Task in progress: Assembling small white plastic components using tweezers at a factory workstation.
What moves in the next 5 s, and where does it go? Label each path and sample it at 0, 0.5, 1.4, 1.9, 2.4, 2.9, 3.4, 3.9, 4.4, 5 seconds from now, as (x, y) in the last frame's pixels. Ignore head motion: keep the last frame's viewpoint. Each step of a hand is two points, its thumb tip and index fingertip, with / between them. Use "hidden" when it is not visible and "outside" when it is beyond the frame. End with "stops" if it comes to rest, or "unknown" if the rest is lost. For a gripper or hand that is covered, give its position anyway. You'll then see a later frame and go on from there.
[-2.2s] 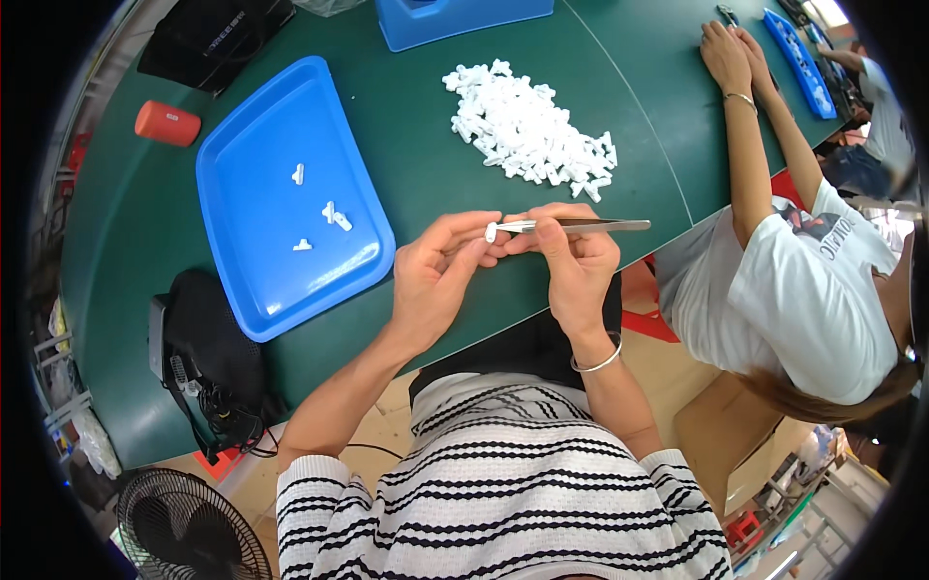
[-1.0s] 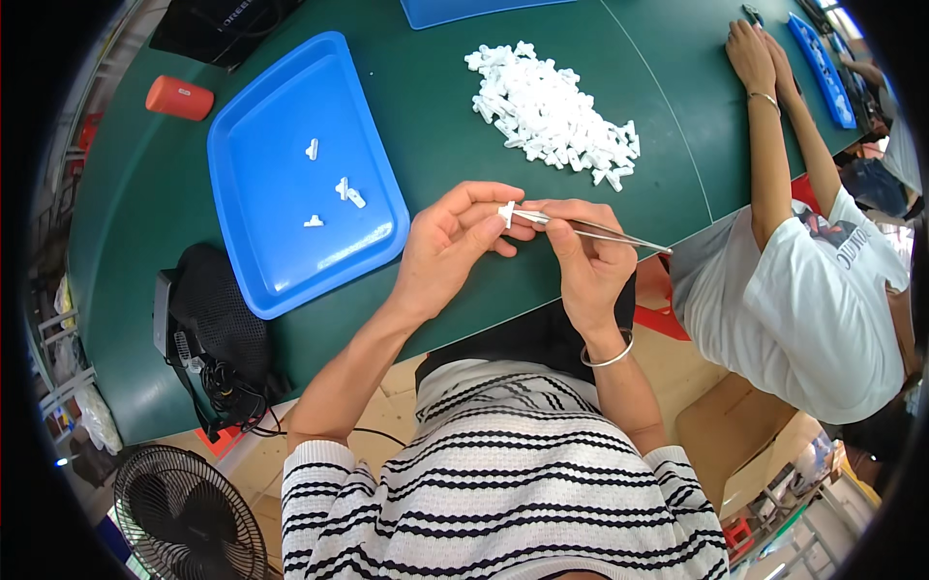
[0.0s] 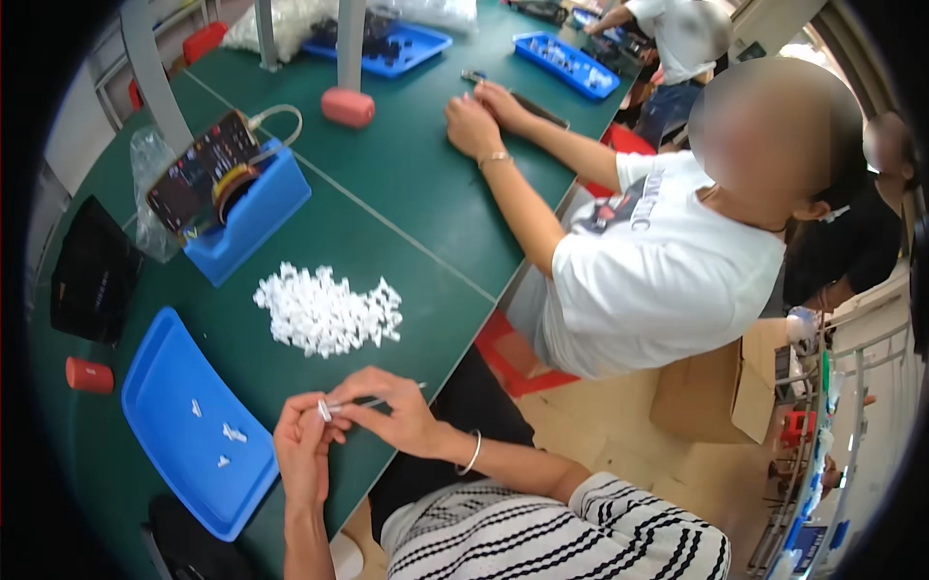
metal tweezers: (376, 400) (377, 387) (373, 396) (381, 389) (392, 383) (386, 399) (384, 393) (384, 396) (380, 395) (392, 388)
left hand: (318, 409)/(321, 397) (321, 411)/(321, 399) (321, 413)/(320, 401) (322, 413)/(321, 401) (326, 407)/(330, 388) (329, 418)/(321, 398) (332, 422)/(324, 396) (335, 422)/(325, 398) (335, 422)/(328, 401) (344, 418)/(343, 398)

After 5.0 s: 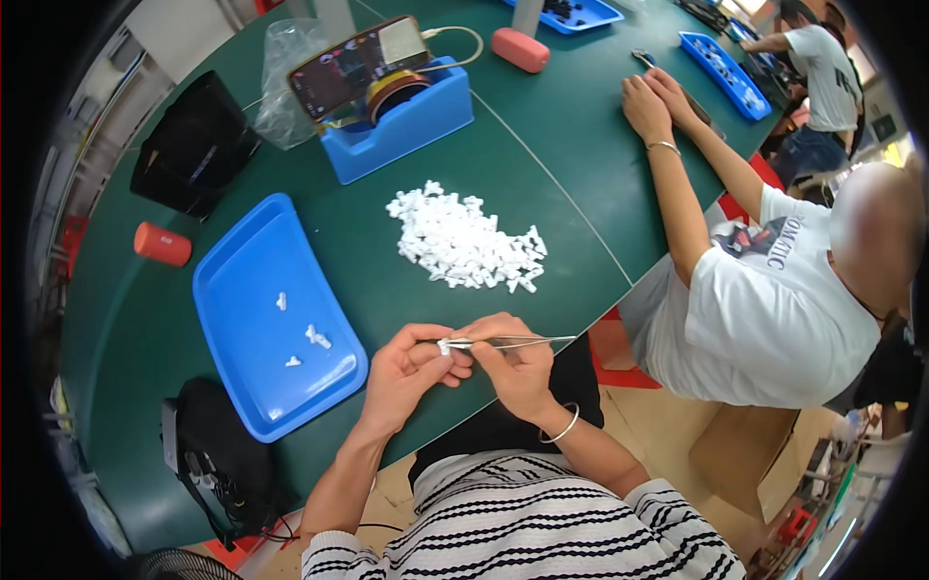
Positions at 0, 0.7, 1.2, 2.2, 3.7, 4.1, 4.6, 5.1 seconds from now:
small white plastic part: (443, 347) (445, 337) (429, 334) (432, 339) (430, 334) (424, 341) (421, 336) (439, 332)
left hand: (447, 357)/(452, 336) (451, 348)/(453, 328) (431, 342)/(433, 328) (435, 345)/(434, 339) (429, 340)/(428, 335) (428, 344)/(423, 337) (422, 344)/(419, 324) (442, 348)/(436, 317)

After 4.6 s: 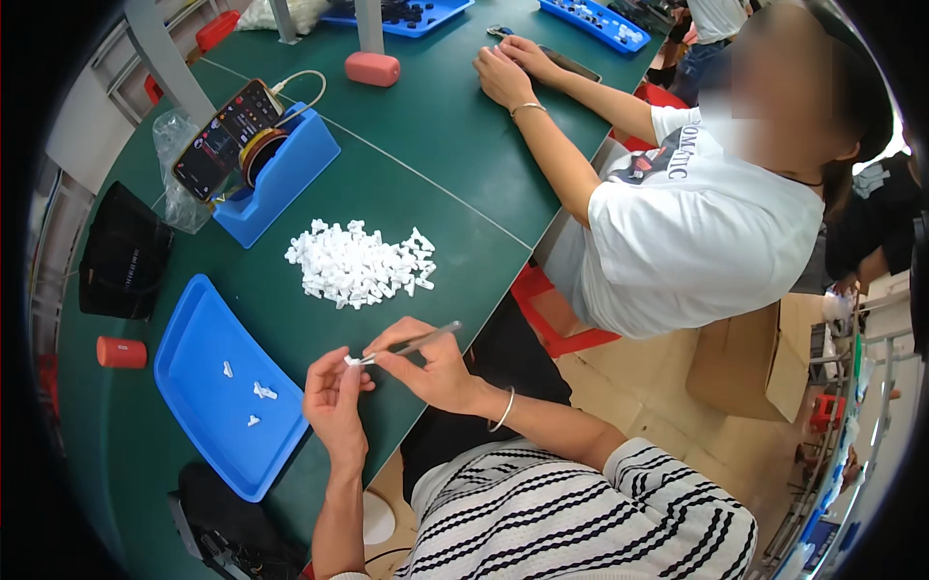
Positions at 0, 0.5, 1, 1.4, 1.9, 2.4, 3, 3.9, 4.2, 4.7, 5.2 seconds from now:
metal tweezers: (412, 344) (424, 336) (433, 340) (425, 335) (427, 332) (424, 335) (428, 328) (417, 336) (418, 333) (429, 320) (425, 322)
small white plastic part: (351, 361) (365, 351) (368, 358) (365, 357) (371, 352) (374, 353) (343, 354) (253, 396) stops
left hand: (352, 367)/(343, 350) (369, 366)/(355, 338) (373, 369)/(358, 345) (370, 369)/(355, 346) (373, 364)/(363, 339) (369, 365)/(364, 341) (335, 374)/(325, 349) (319, 292)/(306, 289) (317, 292)/(306, 289) (360, 350)/(357, 338) (367, 348)/(365, 334)
right hand: (382, 357)/(379, 352) (392, 348)/(389, 340) (392, 349)/(388, 347) (387, 350)/(385, 345) (395, 341)/(389, 339) (397, 343)/(394, 339) (402, 335)/(397, 329) (387, 348)/(382, 342) (386, 347)/(383, 342) (403, 330)/(396, 315) (397, 335)/(390, 321)

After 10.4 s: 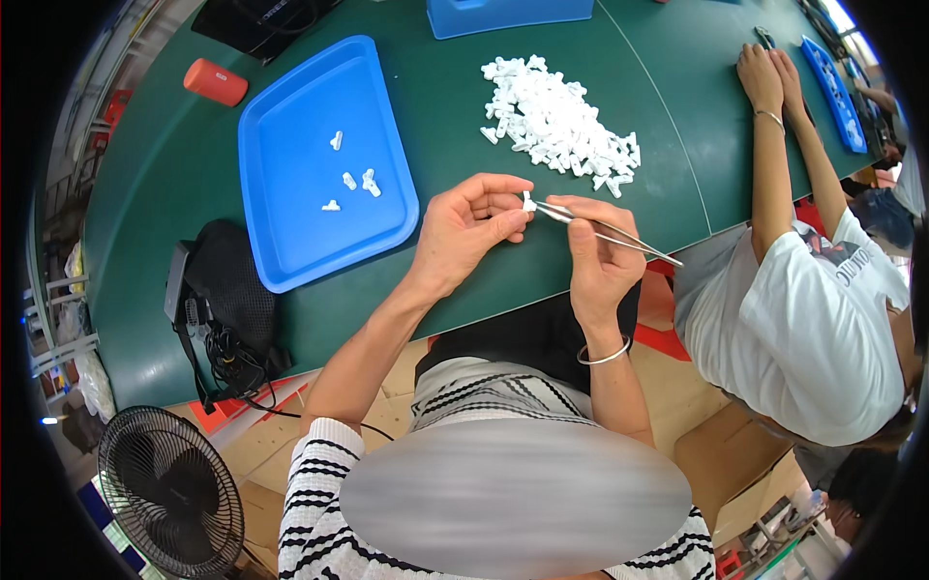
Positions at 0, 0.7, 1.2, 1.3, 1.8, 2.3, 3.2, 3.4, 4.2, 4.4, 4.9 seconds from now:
right hand: (572, 217)/(571, 204) (591, 219)/(590, 205) (579, 218)/(575, 203) (570, 220)/(568, 206) (568, 215)/(571, 199) (558, 221)/(563, 207) (570, 216)/(569, 207) (580, 221)/(580, 212) (585, 218)/(587, 210) (567, 219)/(572, 208) (568, 219)/(572, 209)

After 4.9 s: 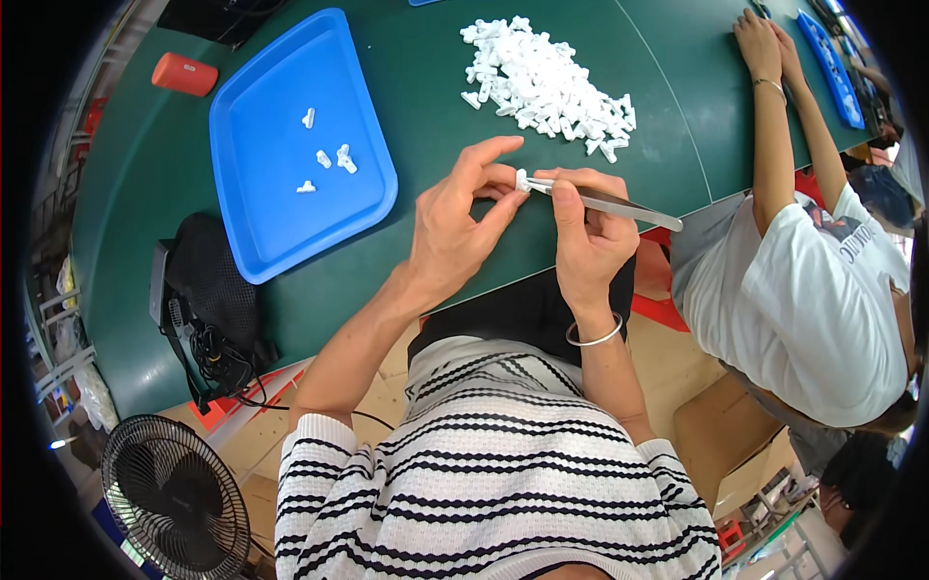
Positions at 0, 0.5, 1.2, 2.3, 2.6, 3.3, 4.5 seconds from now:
metal tweezers: (604, 202) (611, 203) (610, 213) (610, 215) (611, 214) (613, 218) (599, 222)
left hand: (518, 195)/(514, 141) (518, 188)/(515, 145) (516, 186)/(523, 163) (519, 183)/(535, 162) (519, 183)/(538, 161) (523, 193)/(532, 161) (517, 207)/(521, 176)
right hand: (561, 186)/(565, 176) (569, 188)/(568, 176) (575, 193)/(571, 180) (563, 195)/(566, 179) (565, 195)/(566, 181) (575, 199)/(577, 184) (556, 205)/(554, 194)

